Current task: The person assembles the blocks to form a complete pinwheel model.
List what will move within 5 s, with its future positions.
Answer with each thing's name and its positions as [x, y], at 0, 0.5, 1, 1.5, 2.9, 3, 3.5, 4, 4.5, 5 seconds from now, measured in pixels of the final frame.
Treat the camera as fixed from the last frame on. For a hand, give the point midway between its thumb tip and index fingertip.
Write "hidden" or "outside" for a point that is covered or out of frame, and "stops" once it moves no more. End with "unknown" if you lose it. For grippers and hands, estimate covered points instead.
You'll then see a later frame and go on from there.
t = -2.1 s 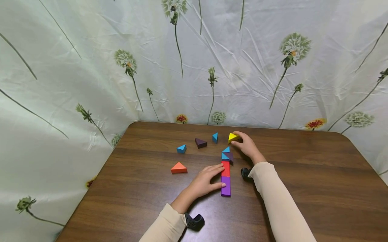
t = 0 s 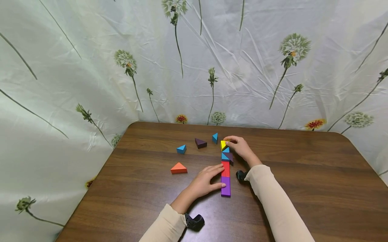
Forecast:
right hand: [223, 142] [223, 143] [224, 144] [224, 144] [229, 163] [227, 167] [224, 177] stops

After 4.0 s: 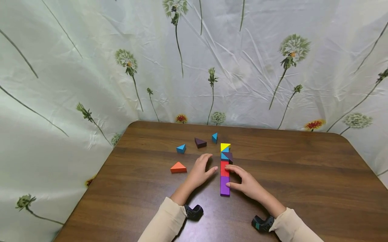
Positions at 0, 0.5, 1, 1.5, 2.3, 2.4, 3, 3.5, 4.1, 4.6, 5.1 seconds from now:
small blue triangular block: [215, 137] [215, 137] [215, 137] [215, 137] [215, 136] [215, 137] [214, 144] [215, 147] [217, 148] stops
left hand: [213, 162] [211, 151] [210, 144] [214, 140] [214, 138] [215, 138] [214, 146] stops

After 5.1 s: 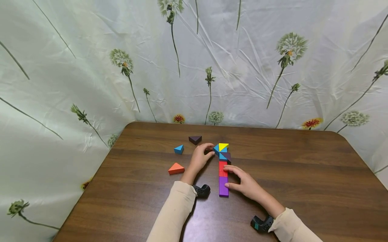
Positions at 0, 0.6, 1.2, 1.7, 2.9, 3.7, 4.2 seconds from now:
dark purple triangular block: [195, 140] [195, 140] [195, 139] [196, 139] [205, 149] [211, 150] [212, 149]
left hand: [213, 149] [198, 141] [193, 138] [193, 138] [201, 147] [208, 148] [209, 148]

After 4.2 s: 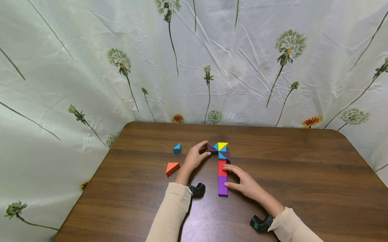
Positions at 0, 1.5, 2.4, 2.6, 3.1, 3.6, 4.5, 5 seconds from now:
small blue triangular block: [178, 148] [178, 148] [178, 147] [177, 146] [190, 144] [204, 152] [208, 156] [210, 155]
left hand: [208, 147] [185, 141] [178, 148] [178, 147] [190, 144] [205, 153] [206, 156] [207, 155]

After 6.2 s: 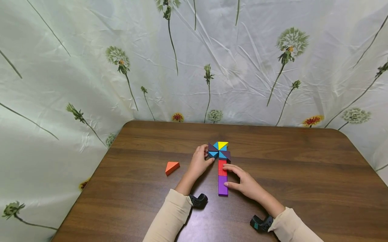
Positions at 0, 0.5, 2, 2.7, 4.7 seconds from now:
orange triangular block: [172, 167] [172, 167] hidden [172, 166] [209, 162]
left hand: [210, 153] [210, 152] [190, 156] [173, 165] [209, 165]

